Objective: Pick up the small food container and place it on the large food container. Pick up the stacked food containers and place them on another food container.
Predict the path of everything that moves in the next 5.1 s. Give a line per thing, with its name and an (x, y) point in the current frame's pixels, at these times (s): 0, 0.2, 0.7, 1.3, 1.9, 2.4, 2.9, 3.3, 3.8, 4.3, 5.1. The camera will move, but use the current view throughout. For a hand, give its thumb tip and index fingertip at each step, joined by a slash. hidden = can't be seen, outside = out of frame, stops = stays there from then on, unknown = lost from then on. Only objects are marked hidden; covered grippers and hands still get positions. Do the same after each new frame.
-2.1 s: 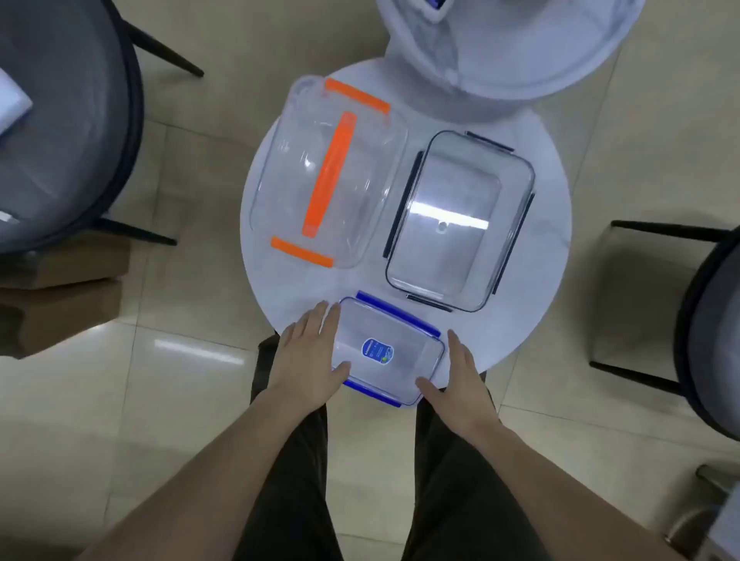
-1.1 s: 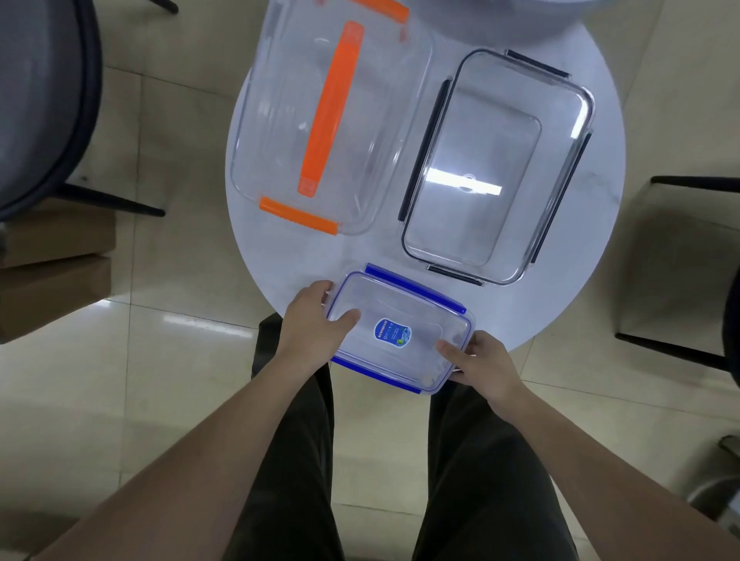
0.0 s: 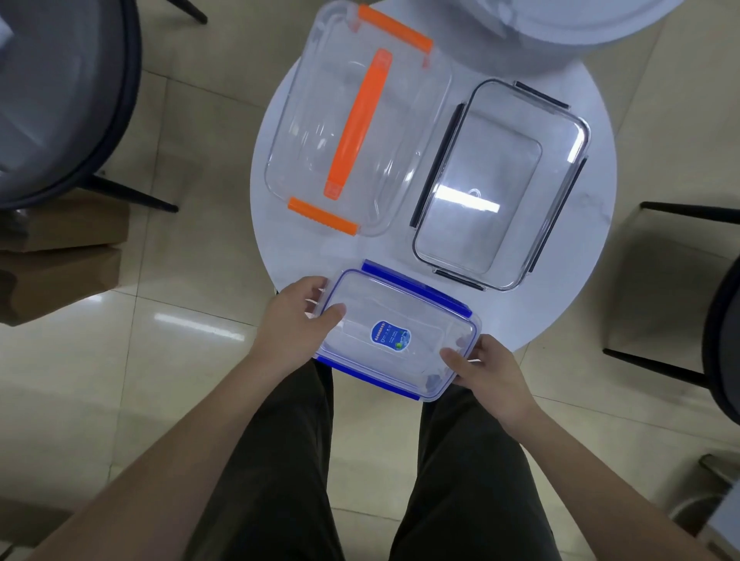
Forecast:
small clear container with blue clips: (397, 333) (396, 331) (410, 299) (396, 231) (364, 114) (372, 101) (385, 63) (358, 82) (357, 92) (359, 95) (358, 98)
left hand: (344, 301)/(326, 281) (338, 296)/(325, 276) (336, 269)/(323, 242) (315, 192)/(312, 173) (258, 84)/(272, 84) (290, 146)/(277, 144) (340, 181)/(329, 202) (289, 119)/(277, 108) (304, 128)/(283, 119) (312, 135)/(288, 114) (307, 134)/(275, 102)
right hand: (439, 348)/(455, 340) (444, 348)/(459, 337) (479, 317)/(487, 303) (481, 250)/(478, 249) (471, 128)/(455, 116) (513, 88)/(507, 63) (411, 121)/(428, 97) (394, 126)/(404, 109) (388, 133)/(406, 120) (381, 134)/(409, 113) (379, 135)/(415, 136)

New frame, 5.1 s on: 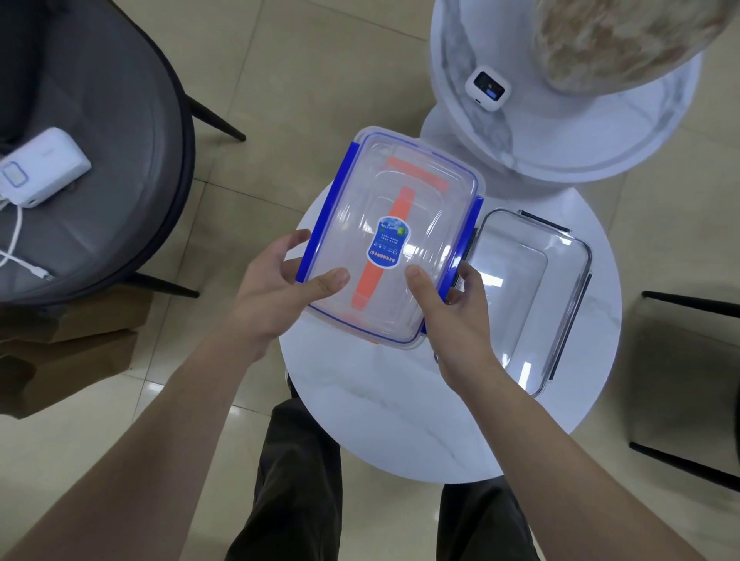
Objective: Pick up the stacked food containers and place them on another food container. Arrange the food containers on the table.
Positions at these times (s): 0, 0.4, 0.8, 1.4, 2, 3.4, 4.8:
small clear container with blue clips: (391, 237) (383, 217) (442, 211) (590, 265) (581, 299) (590, 293) (645, 300)
large clear container with orange handle: (384, 248) (379, 235) (447, 231) (610, 285) (591, 309) (583, 303) (560, 294)
left hand: (348, 270)/(315, 233) (333, 270)/(296, 220) (394, 296)/(340, 218) (616, 357)/(540, 279) (589, 362)/(536, 312) (599, 355)/(512, 299) (448, 275)/(436, 268)
right hand: (408, 266)/(437, 259) (412, 249)/(451, 236) (512, 254)/(542, 234) (698, 325)/(678, 302) (672, 350)/(651, 332) (706, 347)/(646, 327) (431, 343)/(410, 355)

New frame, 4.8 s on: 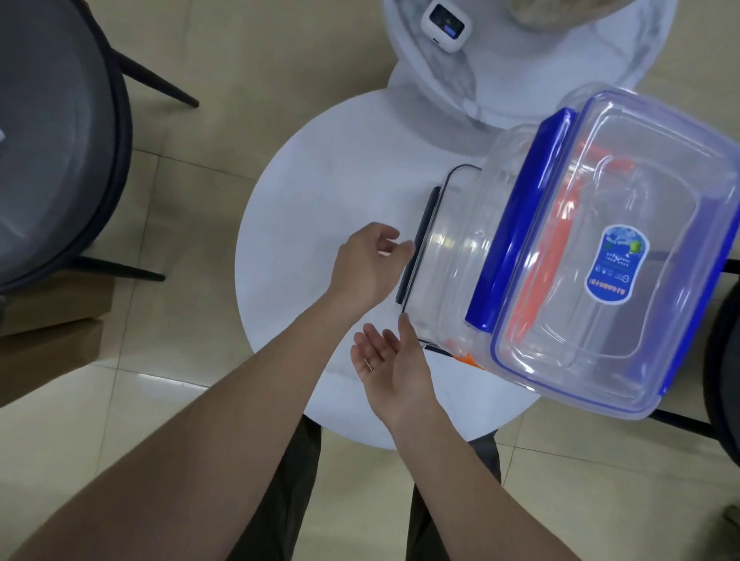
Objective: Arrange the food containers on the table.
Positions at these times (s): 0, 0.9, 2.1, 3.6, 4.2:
small clear container with blue clips: (613, 254) (598, 259) (599, 252) outside outside
large clear container with orange handle: (526, 254) (513, 264) (519, 263) (639, 218) (638, 211)
clear container with black clips: (457, 264) (451, 275) (457, 281) (562, 235) (563, 231)
left hand: (409, 240)/(398, 234) (423, 255)/(402, 228) (408, 265)/(388, 270) (522, 194)/(501, 188) (525, 184)/(506, 178)
right hand: (395, 314)/(375, 327) (433, 347)/(419, 354) (476, 341)/(465, 341) (541, 292)/(526, 298) (539, 287)/(525, 294)

